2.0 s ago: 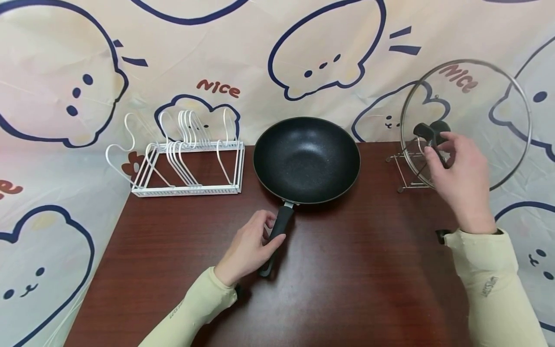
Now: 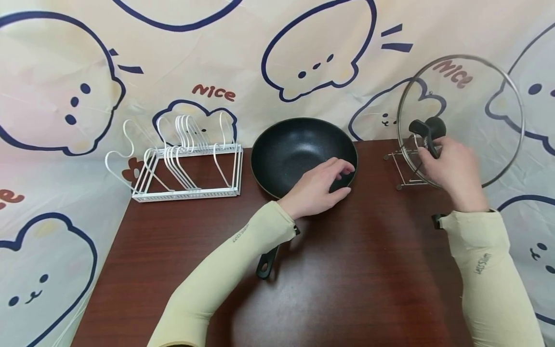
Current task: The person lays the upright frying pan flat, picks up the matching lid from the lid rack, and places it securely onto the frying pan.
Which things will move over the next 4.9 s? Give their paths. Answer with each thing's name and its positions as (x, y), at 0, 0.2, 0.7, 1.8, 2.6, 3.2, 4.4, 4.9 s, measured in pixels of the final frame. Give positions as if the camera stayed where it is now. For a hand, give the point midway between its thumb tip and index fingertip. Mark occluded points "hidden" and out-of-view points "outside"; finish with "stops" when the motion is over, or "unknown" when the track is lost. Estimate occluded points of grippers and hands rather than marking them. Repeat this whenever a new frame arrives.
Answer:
glass pan lid with black handle: (460, 122) (460, 123) (459, 121) (463, 121) (461, 121) (460, 121) (461, 120) (467, 111)
left hand: (346, 181) (354, 179) (358, 179) (326, 189) (271, 231) (277, 237) stops
right hand: (423, 146) (421, 151) (421, 154) (426, 154) (419, 154) (407, 148) (413, 146) (418, 143)

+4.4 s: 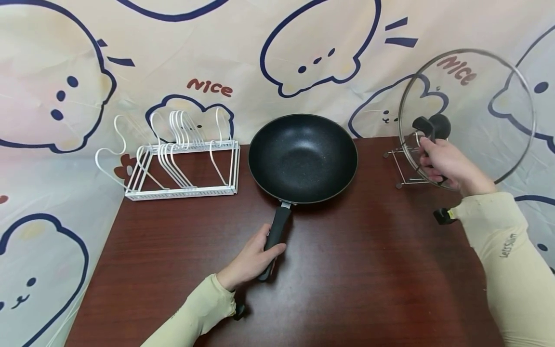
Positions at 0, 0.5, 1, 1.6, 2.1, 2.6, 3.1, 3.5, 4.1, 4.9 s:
glass pan lid with black handle: (467, 119) (474, 110) (480, 101) (492, 89) (489, 89) (477, 100) (467, 108) (456, 114) (434, 121) (405, 128)
right hand: (415, 145) (421, 142) (420, 140) (433, 137) (439, 134) (433, 140) (420, 139) (410, 141) (395, 144) (376, 145)

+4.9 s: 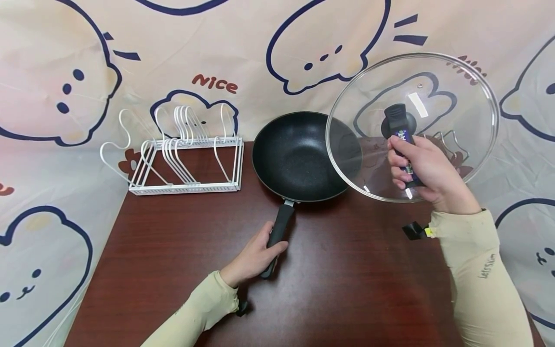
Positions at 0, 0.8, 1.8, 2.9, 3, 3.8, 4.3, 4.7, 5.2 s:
glass pan lid with black handle: (413, 127) (378, 131) (349, 137) (324, 139) (322, 139) (314, 142) (311, 146) stops
right hand: (382, 144) (357, 138) (334, 134) (312, 134) (310, 134) (301, 132) (299, 133) stops

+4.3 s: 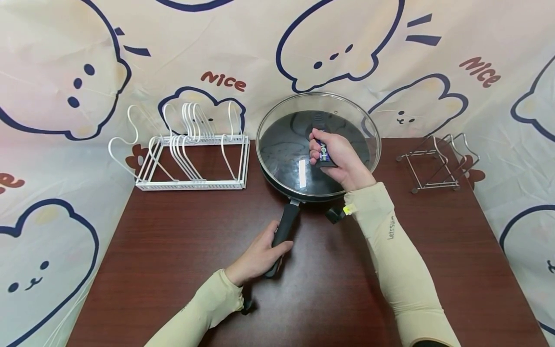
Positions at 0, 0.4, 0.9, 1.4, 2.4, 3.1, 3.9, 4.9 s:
glass pan lid with black handle: (319, 146) (318, 147) (317, 149) (317, 150) (316, 153) stops

